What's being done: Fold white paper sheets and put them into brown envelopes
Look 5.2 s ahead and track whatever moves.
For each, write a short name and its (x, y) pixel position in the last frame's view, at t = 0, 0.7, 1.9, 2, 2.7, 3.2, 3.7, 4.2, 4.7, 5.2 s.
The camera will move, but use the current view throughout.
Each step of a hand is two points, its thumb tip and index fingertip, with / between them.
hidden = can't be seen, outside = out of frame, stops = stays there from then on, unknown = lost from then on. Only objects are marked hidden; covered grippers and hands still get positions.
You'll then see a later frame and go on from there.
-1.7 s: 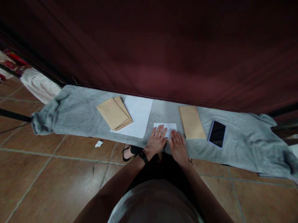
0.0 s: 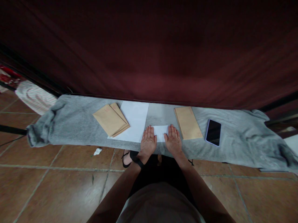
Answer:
left hand: (155, 137)/(152, 128) (160, 147)/(162, 136) (162, 151)/(163, 140) (163, 152)/(164, 140) (160, 153)/(157, 141) (160, 150)/(158, 141) (164, 144)/(162, 133) (160, 139)/(158, 130) (162, 137)/(161, 128) (158, 137)/(154, 128)
right hand: (165, 135)/(170, 126) (163, 145)/(163, 135) (164, 149)/(163, 138) (162, 149)/(162, 139) (171, 150)/(172, 139) (163, 145)/(162, 136) (166, 143)/(165, 134) (170, 140)/(171, 132) (164, 136)/(165, 128) (167, 137)/(170, 128)

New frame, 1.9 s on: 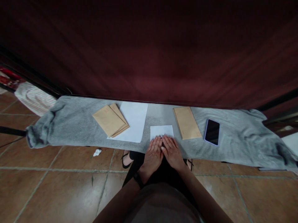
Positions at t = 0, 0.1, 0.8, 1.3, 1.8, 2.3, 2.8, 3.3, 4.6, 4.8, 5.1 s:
left hand: (161, 151)/(162, 140) (162, 152)/(163, 140) (159, 153)/(156, 141) (159, 150)/(157, 141) (163, 143)/(161, 133) (159, 139)/(157, 130) (161, 137)/(160, 128) (157, 137)/(153, 129) (158, 144)/(155, 134) (156, 142)/(154, 134) (153, 137)/(153, 130)
right hand: (163, 149)/(162, 138) (161, 149)/(161, 139) (170, 150)/(171, 139) (162, 145)/(161, 136) (165, 143)/(164, 134) (169, 140)/(170, 132) (163, 136)/(164, 128) (166, 137)/(169, 128) (166, 144)/(167, 134) stops

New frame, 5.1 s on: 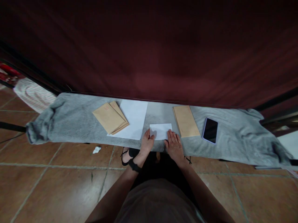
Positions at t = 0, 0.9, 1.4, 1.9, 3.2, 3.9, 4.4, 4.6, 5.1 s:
left hand: (152, 135)/(152, 128) (153, 136)/(155, 130) (153, 132)/(152, 135) (153, 133)/(153, 130) (163, 153)/(159, 138) (157, 151)/(151, 138) (158, 146)/(157, 135) (158, 145)/(159, 134) (155, 142)/(153, 132)
right hand: (166, 141)/(168, 132) (171, 137)/(167, 132) (171, 132)/(168, 130) (171, 130)/(169, 127) (161, 148)/(158, 138) (168, 148)/(169, 138) (162, 145)/(162, 135) (159, 144)/(158, 135) (163, 143)/(166, 133)

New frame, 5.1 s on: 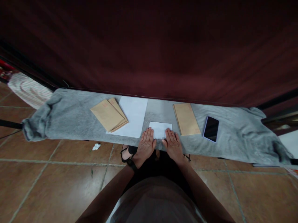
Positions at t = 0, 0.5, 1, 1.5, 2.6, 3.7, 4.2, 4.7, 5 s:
left hand: (155, 141)/(153, 130) (158, 135)/(157, 126) (156, 131)/(154, 122) (154, 131)/(152, 123) (158, 140)/(156, 129) (160, 141)/(159, 130) (161, 143)/(159, 133) (158, 134)/(160, 126) (157, 134)/(157, 125)
right hand: (163, 141)/(166, 131) (163, 136)/(165, 127) (162, 133)/(164, 125) (166, 134)/(170, 126) (166, 141)/(170, 131) (165, 146)/(168, 136) (166, 145)/(167, 136) (161, 134)/(160, 126) (162, 134)/(163, 125)

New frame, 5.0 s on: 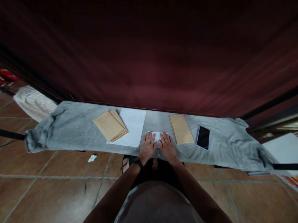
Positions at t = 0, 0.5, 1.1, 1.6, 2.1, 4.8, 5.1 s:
brown envelope: (109, 126) (109, 126) (109, 126) (109, 126) (109, 126) (134, 140) (136, 140)
left hand: (155, 143)/(155, 135) (155, 143)/(152, 134) (152, 145)/(149, 136) (155, 152)/(157, 142) (152, 152)/(151, 142) (142, 149)/(139, 148) (140, 147)/(138, 150)
right hand: (160, 143)/(161, 135) (161, 142)/(164, 134) (164, 144)/(167, 135) (157, 149)/(158, 140) (164, 153)/(167, 144) (151, 144)/(150, 139) (151, 145)/(148, 145)

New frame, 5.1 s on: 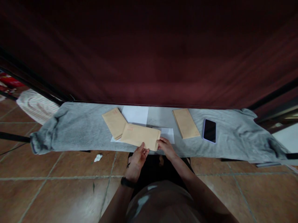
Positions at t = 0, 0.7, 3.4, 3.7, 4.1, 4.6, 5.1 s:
brown envelope: (141, 137) hidden (161, 149) (153, 145) (141, 141) stops
left hand: (146, 143)/(143, 146) (156, 152)/(155, 155) (155, 156)/(161, 140) (150, 151)/(155, 135) (138, 148)/(139, 132) stops

